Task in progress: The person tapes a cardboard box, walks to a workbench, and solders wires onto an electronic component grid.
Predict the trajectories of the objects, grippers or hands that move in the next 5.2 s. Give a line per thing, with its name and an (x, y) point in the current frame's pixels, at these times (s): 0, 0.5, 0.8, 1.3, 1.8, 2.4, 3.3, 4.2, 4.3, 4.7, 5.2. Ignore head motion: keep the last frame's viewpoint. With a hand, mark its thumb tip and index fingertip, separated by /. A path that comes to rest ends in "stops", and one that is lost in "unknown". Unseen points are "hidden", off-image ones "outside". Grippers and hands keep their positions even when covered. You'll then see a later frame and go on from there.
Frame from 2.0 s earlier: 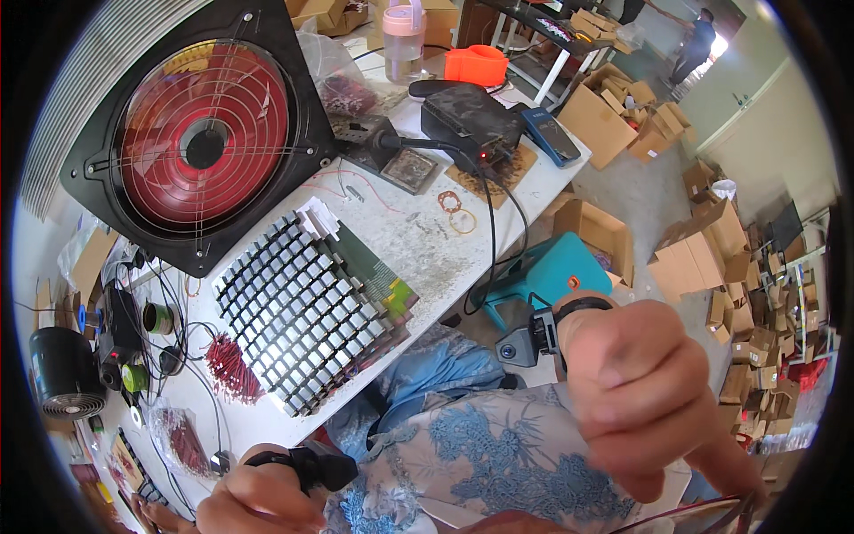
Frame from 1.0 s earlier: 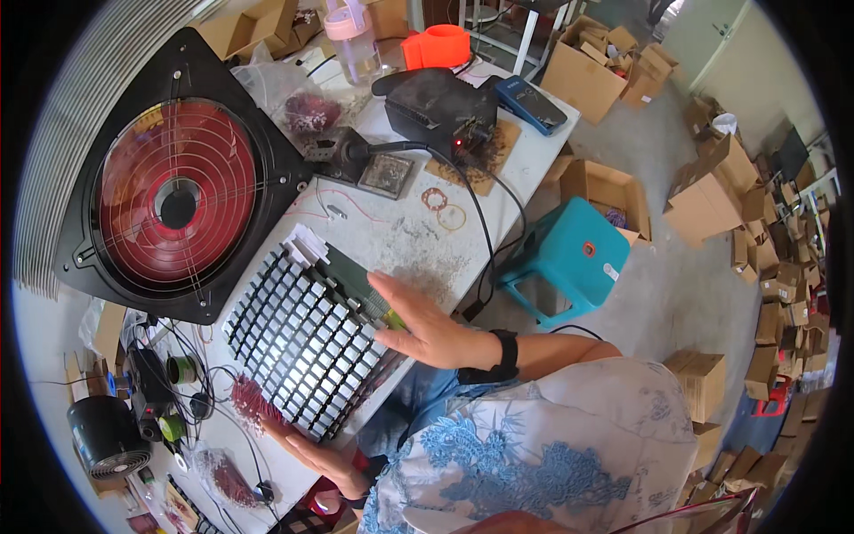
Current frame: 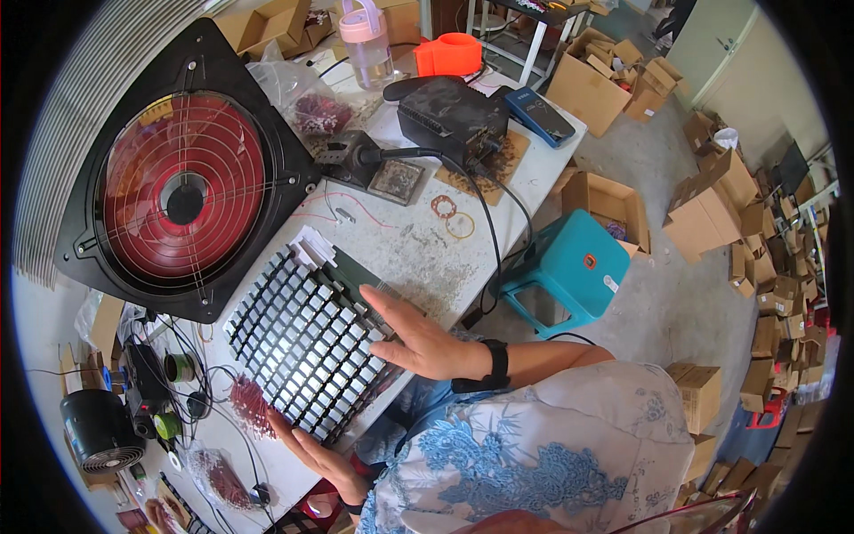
black soldering iron: (383, 154) (383, 154) (383, 154) (383, 154) (389, 151) (403, 162) (428, 174) (329, 321) (325, 323) (345, 301) (346, 312)
left hand: (293, 435)/(271, 415) (307, 435)/(269, 421) (318, 443)/(275, 431) (350, 430)/(277, 408) (362, 413)/(295, 389) (362, 417)/(293, 398) (362, 412)/(298, 391) (366, 415)/(300, 393) (363, 415)/(298, 392) (358, 417)/(296, 387) (347, 422)/(287, 394)
right hand: (374, 349)/(367, 288) (389, 264)/(369, 240) (370, 225)/(362, 211) (440, 132)/(435, 138) (411, 133)/(405, 124) (420, 152)/(416, 145) (480, 161)/(455, 151) (371, 339)/(365, 312) (369, 341)/(364, 314) (378, 316)/(373, 292) (381, 323)/(372, 294)

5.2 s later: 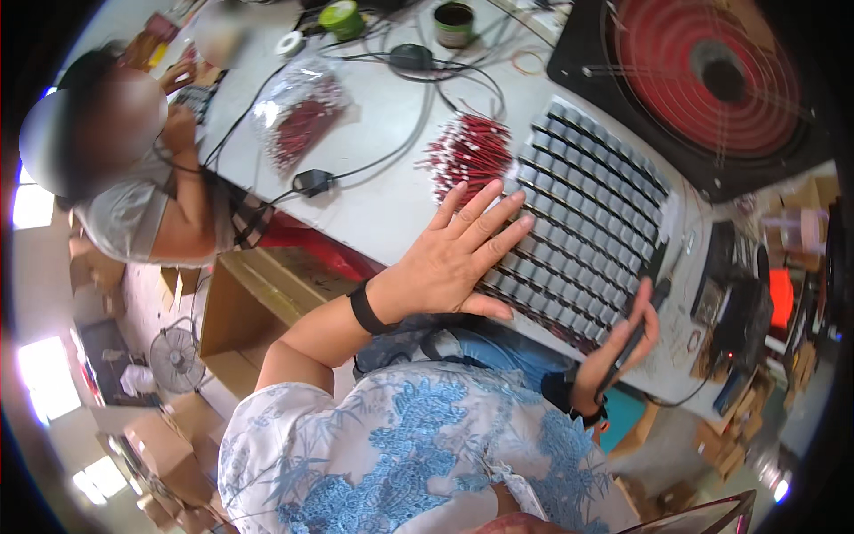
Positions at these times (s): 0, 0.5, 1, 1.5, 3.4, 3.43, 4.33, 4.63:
black soldering iron: (653, 304) (697, 323) (687, 315) (684, 317) (587, 314) (587, 312) (636, 308) (636, 333)
thin solder wire: hidden hidden (347, 190) (340, 195) (522, 346) (523, 348) (469, 280) (464, 285)
left hand: (511, 307)/(523, 218) (301, 183)/(296, 177) (337, 196)/(341, 196) (337, 209)/(339, 184) (492, 353)/(497, 348) (492, 352)/(499, 348) (432, 289)/(439, 280) (426, 299)/(429, 286)
right hand: (627, 324)/(646, 304) (675, 349)/(688, 328) (670, 345)/(681, 322) (667, 345)/(677, 322) (553, 337)/(555, 349) (552, 337)/(552, 350) (662, 343)/(651, 298) (644, 376)/(651, 334)

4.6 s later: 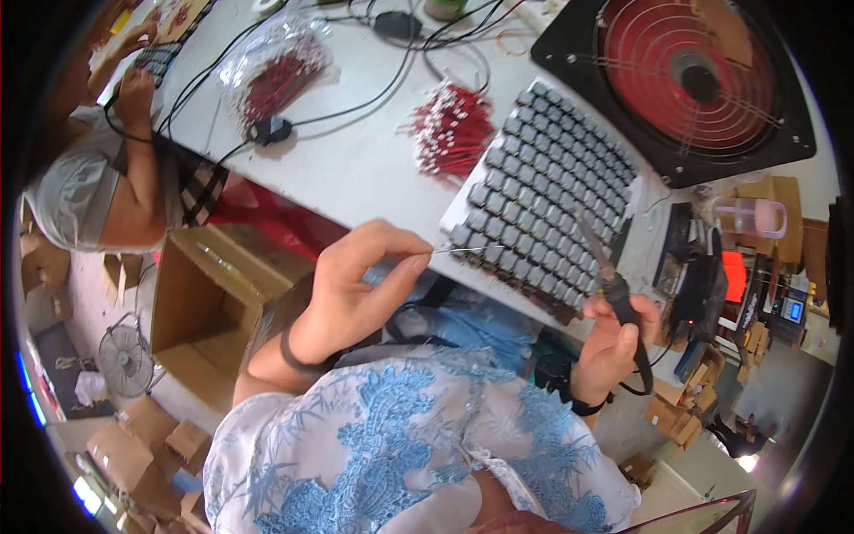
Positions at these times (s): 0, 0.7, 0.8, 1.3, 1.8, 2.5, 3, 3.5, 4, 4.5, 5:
black soldering iron: (618, 296) (527, 324) (527, 323) (523, 317) (522, 317) (527, 316) (523, 317) (528, 317) (656, 327) (601, 319) (605, 314)
thin solder wire: (456, 250) (445, 261) (445, 258) (452, 255) (454, 252) (441, 243) (452, 251) (448, 246) (453, 204) hidden hidden
left hand: (415, 265)/(421, 251) (427, 271)/(425, 268) (430, 269)/(426, 265) (437, 263)/(432, 260) (436, 259)/(433, 258) (424, 253)/(420, 251) (438, 262)/(434, 257) (431, 254)/(429, 250) (418, 213)/(441, 200) (428, 214)/(427, 202) (433, 218)/(434, 207)
right hand: (633, 334)/(631, 298) (512, 326)/(538, 321) (511, 323)/(536, 317) (506, 318)/(531, 311) (505, 317)/(531, 311) (513, 319)/(540, 313) (508, 319)/(533, 313) (512, 319)/(538, 314) (643, 334)/(662, 320) (554, 319)/(592, 311) (558, 312)/(593, 307)

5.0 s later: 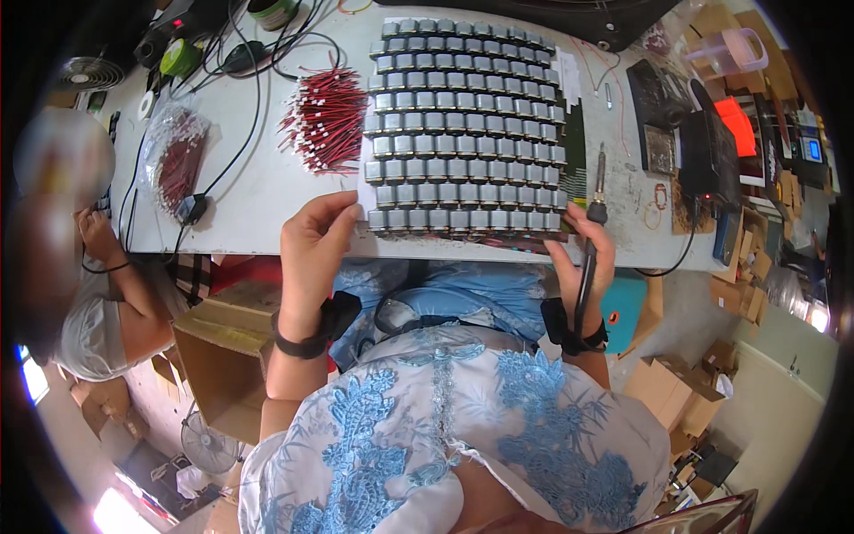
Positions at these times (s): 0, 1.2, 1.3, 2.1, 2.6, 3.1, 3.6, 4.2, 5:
black soldering iron: (595, 224) (603, 221) (603, 221) (605, 219) (598, 224) (599, 223) (600, 223) (482, 269) (611, 156)
thin solder wire: hidden hidden hidden hidden hidden hidden hidden (447, 292) (338, 245)
left hand: (354, 209)/(355, 196) (381, 239)/(365, 194) (388, 243)/(365, 193) (387, 243)/(373, 209) (388, 243)/(377, 212) (388, 237)/(376, 205) (388, 238)/(377, 206) (425, 308)/(432, 289) (331, 272)/(323, 266)
right hand: (543, 241)/(576, 222) (554, 242)/(588, 219) (552, 242)/(588, 220) (556, 245)/(591, 220) (551, 246)/(586, 225) (552, 242)/(584, 222) (554, 243)/(587, 221) (457, 303)/(455, 299) (624, 205)/(610, 137)

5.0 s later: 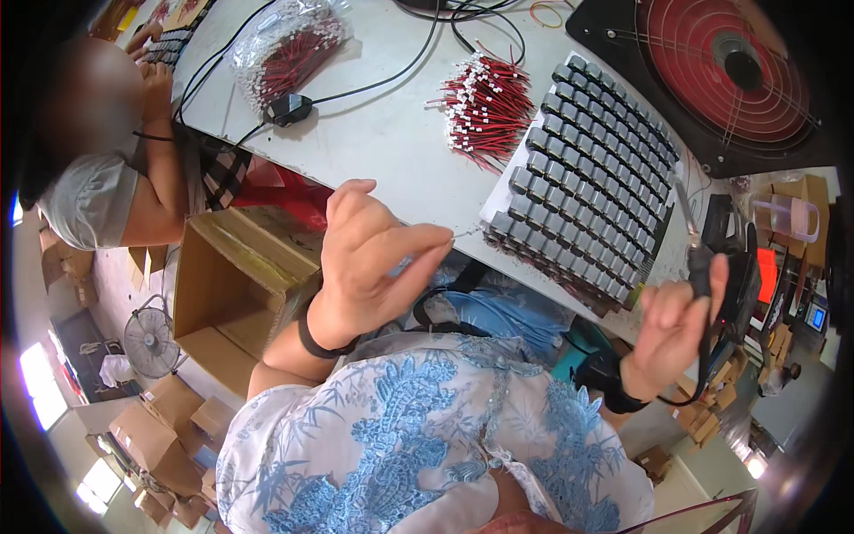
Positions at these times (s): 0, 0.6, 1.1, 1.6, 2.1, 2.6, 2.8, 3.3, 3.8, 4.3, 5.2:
black soldering iron: (699, 270) (558, 311) (552, 308) (553, 307) (549, 307) (558, 306) (561, 302) (588, 308) (589, 306) (569, 313) (602, 310)
thin solder wire: (468, 232) (474, 241) (478, 238) (476, 237) (475, 236) (476, 231) (478, 233) (501, 215) (492, 201) (481, 233) (462, 204)
left hand: (441, 253)/(449, 247) (450, 256)/(448, 249) (453, 253)/(455, 245) (452, 253)/(454, 245) (453, 250)/(454, 243) (454, 246)/(455, 239) (455, 248)/(456, 242) (480, 228)/(483, 221) (459, 221)/(461, 213) (460, 242)/(462, 239) (433, 224)/(431, 216)
right hand: (695, 308)/(701, 254) (546, 318)/(573, 309) (536, 314)/(564, 305) (535, 314)/(562, 304) (533, 314)/(559, 306) (545, 315)/(572, 301) (546, 310)/(572, 300) (573, 320)/(604, 311) (576, 323)/(604, 313) (558, 323)/(582, 316) (597, 324)/(624, 318)

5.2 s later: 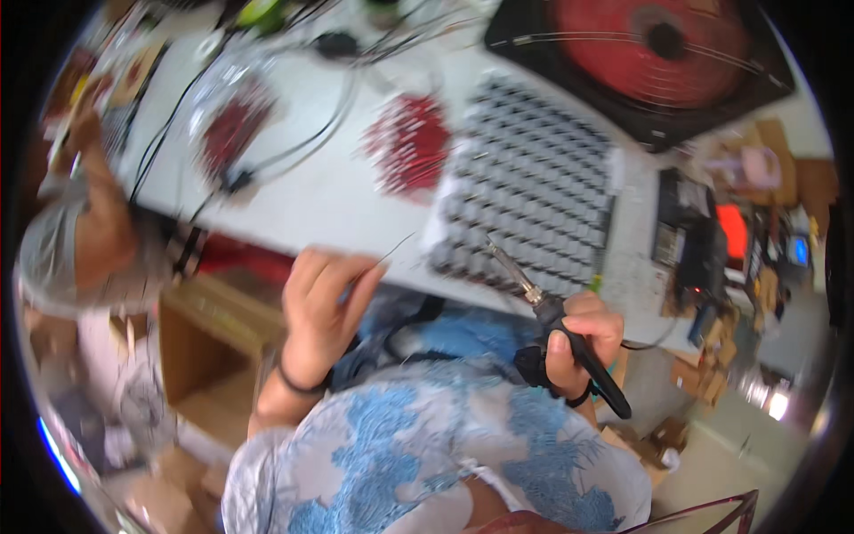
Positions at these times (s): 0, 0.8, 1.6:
black soldering iron: (554, 318) (710, 269) (517, 336)
thin solder wire: (398, 247) (391, 261) (436, 281)
left hand: (375, 271)/(370, 265) (360, 278)/(356, 280) (418, 294)/(413, 291)
right hand: (552, 332)/(576, 321) (703, 277)/(712, 269) (506, 341)/(527, 335)

